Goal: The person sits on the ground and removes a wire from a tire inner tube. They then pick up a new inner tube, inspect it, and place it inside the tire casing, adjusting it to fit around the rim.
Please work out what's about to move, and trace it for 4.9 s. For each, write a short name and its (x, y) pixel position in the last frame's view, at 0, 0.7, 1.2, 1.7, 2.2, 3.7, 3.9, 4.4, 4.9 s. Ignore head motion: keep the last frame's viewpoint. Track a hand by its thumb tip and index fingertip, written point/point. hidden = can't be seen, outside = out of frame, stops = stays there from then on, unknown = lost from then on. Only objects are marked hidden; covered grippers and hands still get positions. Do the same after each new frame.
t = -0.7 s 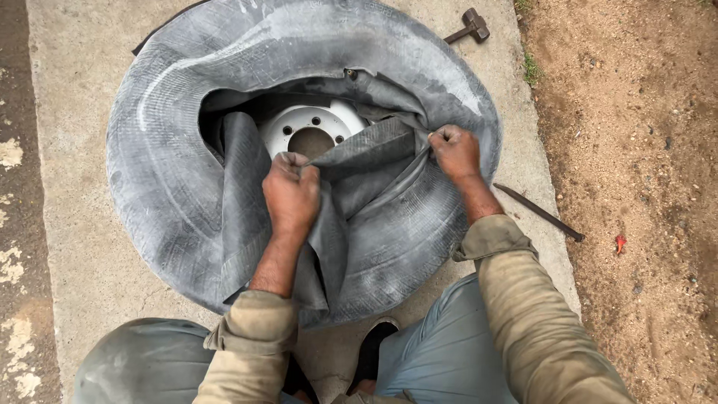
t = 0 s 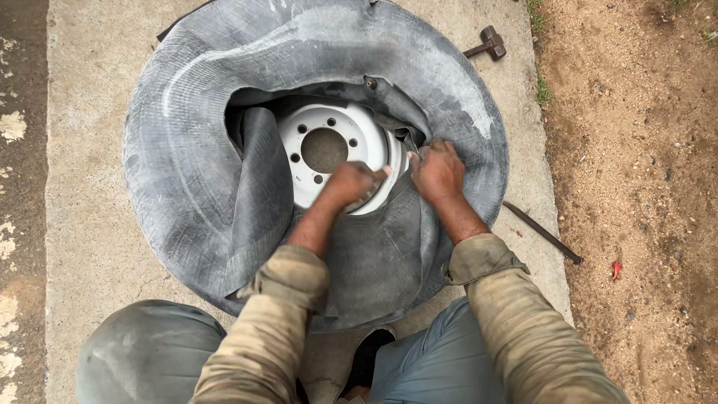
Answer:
dark grey rubber liner sheet: (353, 236) (366, 228) (365, 238) (368, 244) (354, 229) (346, 216) (344, 211) (338, 205) (324, 210)
left hand: (386, 175)/(370, 186) (353, 58)/(355, 73) (389, 69)/(376, 55) (401, 171)/(393, 163) (365, 172)/(354, 179) (366, 186)/(362, 185) (318, 161)/(307, 156) (326, 132)/(274, 110) (332, 182)/(321, 193)
right hand: (410, 157)/(422, 158) (400, 147)/(412, 155) (397, 195)/(399, 177) (406, 203)/(400, 188) (409, 158)/(405, 163) (350, 104)/(350, 91) (345, 150)/(330, 146) (363, 186)/(362, 153) (335, 202)/(334, 164)

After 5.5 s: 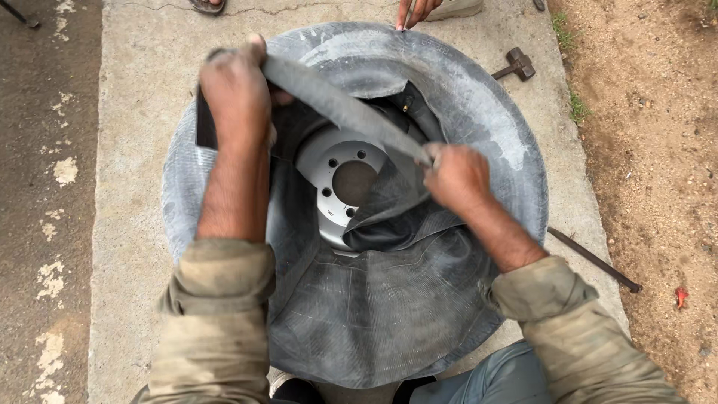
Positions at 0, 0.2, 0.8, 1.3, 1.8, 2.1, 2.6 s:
dark grey rubber liner sheet: (365, 230) (383, 210) (382, 222) (354, 225) (357, 231) (355, 228) (351, 224)
left hand: (256, 55)/(267, 73) (341, 27)/(305, 10) (317, 231)/(306, 204) (175, 205)/(166, 194) (336, 171)/(315, 114) (332, 136)/(297, 95) (322, 163)/(305, 127)
right hand: (433, 163)/(427, 154) (461, 47)/(476, 49) (450, 96)/(466, 97) (448, 103)/(463, 103) (447, 110)/(461, 113) (442, 110)/(456, 113) (441, 108)/(456, 110)

